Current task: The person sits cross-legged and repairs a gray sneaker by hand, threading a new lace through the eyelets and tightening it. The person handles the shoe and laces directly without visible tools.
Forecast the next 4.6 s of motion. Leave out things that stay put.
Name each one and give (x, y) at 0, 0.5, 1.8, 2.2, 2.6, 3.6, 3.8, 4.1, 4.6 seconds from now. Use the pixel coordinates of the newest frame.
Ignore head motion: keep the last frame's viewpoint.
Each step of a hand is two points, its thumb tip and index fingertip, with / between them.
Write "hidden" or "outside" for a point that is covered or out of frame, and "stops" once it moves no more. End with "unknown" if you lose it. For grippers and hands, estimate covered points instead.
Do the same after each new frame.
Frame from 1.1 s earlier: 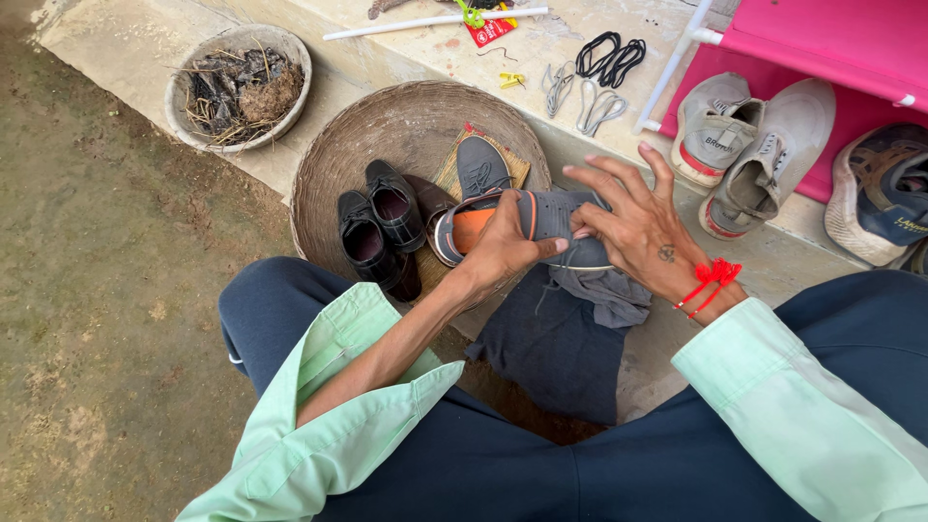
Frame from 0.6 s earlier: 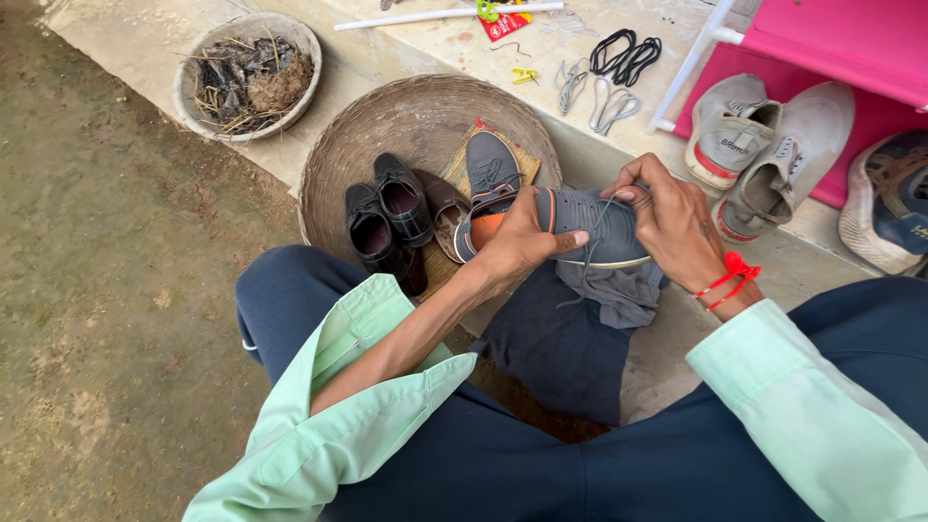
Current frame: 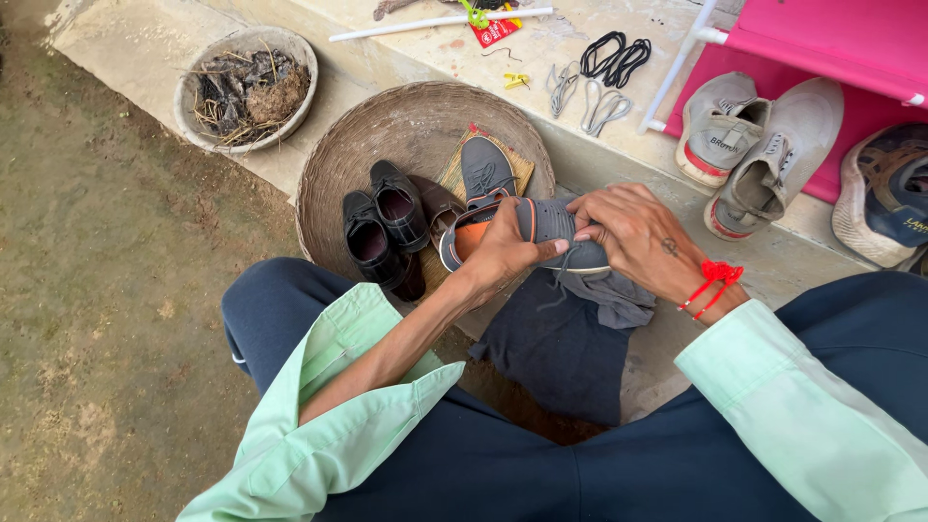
gray shoelace: (570, 249) (579, 238) (574, 246) (577, 241) (586, 233) (586, 233) (580, 236) (574, 246) (584, 233)
right hand: (588, 228)/(587, 222) (609, 185)/(612, 189) (583, 238)/(584, 229) (599, 199)/(603, 199) (635, 167)/(632, 175) (607, 200)/(606, 198) (593, 214)/(589, 206) (583, 238)/(589, 231) (604, 208)/(607, 206)

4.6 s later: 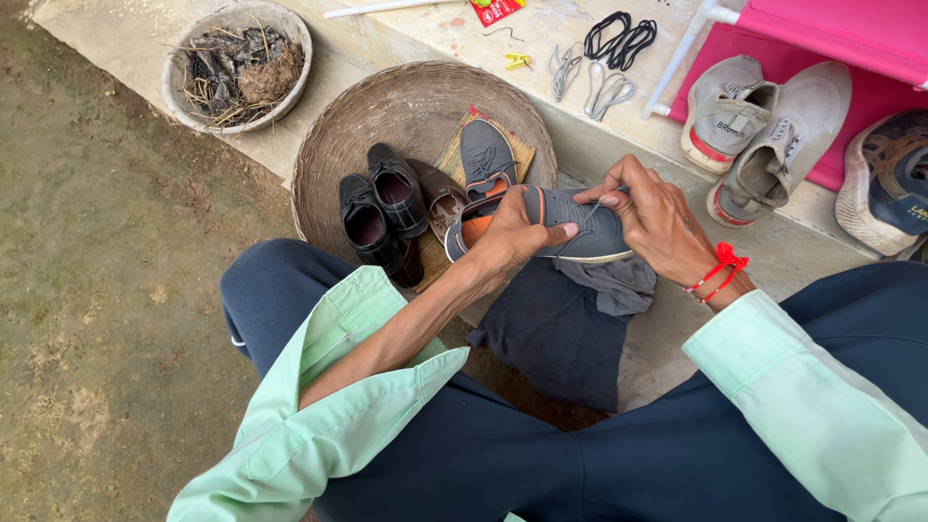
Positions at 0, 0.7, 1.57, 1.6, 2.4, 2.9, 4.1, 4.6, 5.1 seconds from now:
gray sneaker with orange insole: (550, 220) (546, 224) (546, 217) (545, 216) (570, 245) (541, 209) (561, 182) (568, 173) (555, 174)
gray shoelace: (589, 218) (581, 218) (596, 183) (593, 182) (593, 230) hidden hidden hidden hidden
left hand: (576, 228)/(550, 200) (572, 212)/(545, 201) (558, 208)/(530, 192) (558, 208)/(529, 192) (582, 238)/(561, 218) (557, 204)/(553, 201) (584, 163)/(589, 172) (588, 174)/(585, 193) (592, 165)/(593, 169)
right hand: (610, 192)/(613, 190) (607, 194)/(611, 192) (613, 183)/(624, 158) (611, 188)/(622, 157) (608, 192)/(605, 152) (590, 209)/(602, 199) (607, 184)/(619, 182) (609, 174)/(623, 170) (603, 173)/(616, 171)

